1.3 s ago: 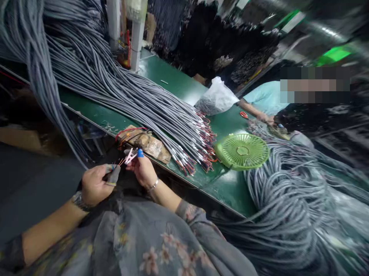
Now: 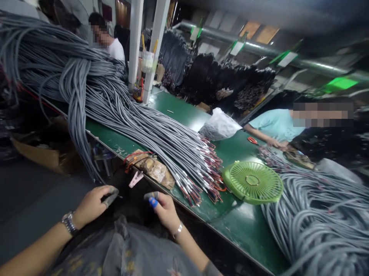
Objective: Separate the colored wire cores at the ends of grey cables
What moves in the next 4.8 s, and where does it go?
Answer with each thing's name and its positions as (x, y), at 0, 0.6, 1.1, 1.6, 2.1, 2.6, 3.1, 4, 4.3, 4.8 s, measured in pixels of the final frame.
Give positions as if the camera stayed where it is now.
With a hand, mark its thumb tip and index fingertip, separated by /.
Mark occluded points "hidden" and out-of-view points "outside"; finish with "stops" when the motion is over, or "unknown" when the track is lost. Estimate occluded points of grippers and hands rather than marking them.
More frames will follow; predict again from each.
bundle of grey cables with colored wire ends: hidden hidden (172, 166) (179, 169) (180, 132) (143, 157) (94, 190) (50, 215) outside (95, 188)
left hand: (112, 196)/(118, 193) (144, 152)/(149, 149) (160, 161)/(171, 162) (163, 168)/(173, 167) (170, 139)/(174, 137) unknown
right hand: (149, 198)/(144, 203) (210, 199)/(207, 193) (209, 197)/(205, 191) (213, 203)/(208, 196) (215, 202)/(210, 197) unknown

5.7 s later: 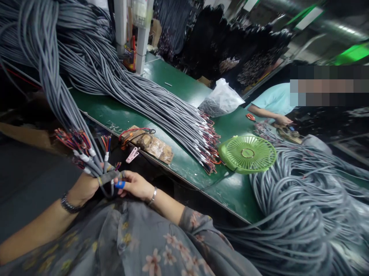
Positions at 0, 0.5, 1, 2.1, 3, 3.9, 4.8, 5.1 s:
bundle of grey cables with colored wire ends: (95, 169) (106, 172) (94, 169) (97, 167) (94, 164) (99, 164) (105, 159) (103, 161)
left hand: (121, 174)/(113, 178) (123, 187)/(117, 189) (120, 171)/(112, 178) (118, 171)/(112, 179) (121, 170)/(111, 178) (122, 177)/(110, 183) (127, 173)/(115, 181) (126, 171)/(116, 180)
right hand: (113, 185)/(116, 181) (115, 175)/(122, 179) (119, 173)/(126, 177) (119, 169)/(126, 174) (118, 178)/(126, 179) (136, 149)/(134, 163) (138, 141)/(127, 154) (133, 147)/(129, 156)

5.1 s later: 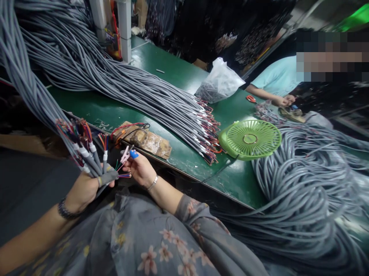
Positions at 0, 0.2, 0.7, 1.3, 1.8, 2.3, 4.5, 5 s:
bundle of grey cables with colored wire ends: (94, 165) (96, 162) (96, 163) (93, 166) (90, 174) (88, 172) (94, 173) (95, 180)
right hand: (127, 145)/(124, 155) (125, 146)/(125, 157) (127, 140)/(122, 152) (129, 144)/(121, 159) (110, 173)/(118, 173) (129, 146)/(124, 162) (130, 140)/(121, 152) (117, 176)/(120, 173)

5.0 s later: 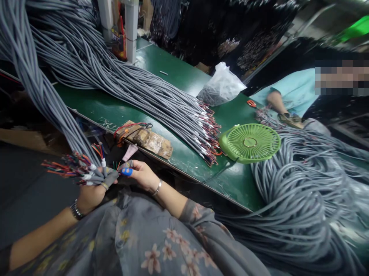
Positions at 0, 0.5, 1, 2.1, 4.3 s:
bundle of grey cables with colored wire ends: (97, 176) (96, 174) (99, 165) (104, 173) (103, 175)
left hand: (118, 172)/(112, 179) (121, 174)/(113, 185) (124, 165)/(117, 176) unknown
right hand: (119, 173)/(121, 171) (119, 166)/(124, 170) (132, 145)/(128, 158) (115, 172)/(120, 171) (110, 170)/(121, 171)

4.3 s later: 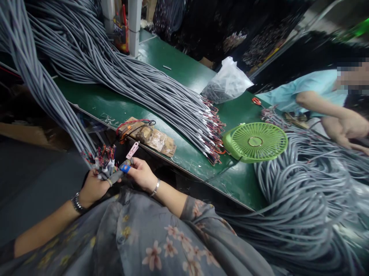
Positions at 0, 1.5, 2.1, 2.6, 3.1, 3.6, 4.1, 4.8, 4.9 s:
bundle of grey cables with colored wire ends: (105, 172) (96, 163) (107, 157) (98, 164) (102, 160) (100, 160) (92, 165) (99, 165) (99, 165)
left hand: (119, 174)/(115, 179) (124, 167)/(115, 178) (132, 164)/(121, 174) (126, 169)/(117, 179) (129, 164)/(120, 171) (126, 165)/(119, 171) (119, 166)/(115, 174) (121, 165)/(118, 174) (122, 165)/(118, 173)
right hand: (112, 167)/(123, 168) (135, 144)/(133, 157) (134, 135)/(129, 147) (131, 141)/(128, 151) (138, 145)/(127, 155) (133, 138)/(126, 148) (134, 138)/(128, 148) (130, 141)/(128, 149) (129, 141)/(128, 149)

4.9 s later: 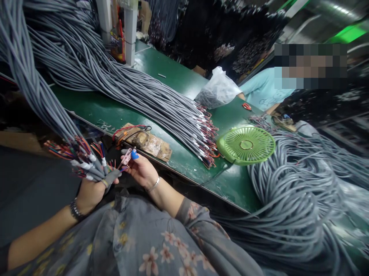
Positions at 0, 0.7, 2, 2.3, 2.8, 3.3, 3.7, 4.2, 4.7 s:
bundle of grey cables with colored wire ends: (95, 171) (102, 179) (93, 173) (96, 175) (94, 173) (93, 173) (90, 171) (98, 161) (102, 159)
left hand: (118, 171)/(114, 179) (122, 183)/(112, 187) (118, 175)/(115, 181) (120, 175)/(115, 183) (117, 175)/(114, 182) (116, 175)/(111, 182) (116, 174)/(111, 181) (125, 173)/(115, 178) (128, 169)/(117, 178)
right hand: (126, 147)/(125, 155) (113, 178)/(119, 175) (112, 171)/(117, 171) (110, 171)/(115, 171) (117, 173)/(121, 170) (112, 174)/(122, 172) (124, 161)/(129, 166) (130, 147)/(129, 160) (128, 141)/(125, 153)

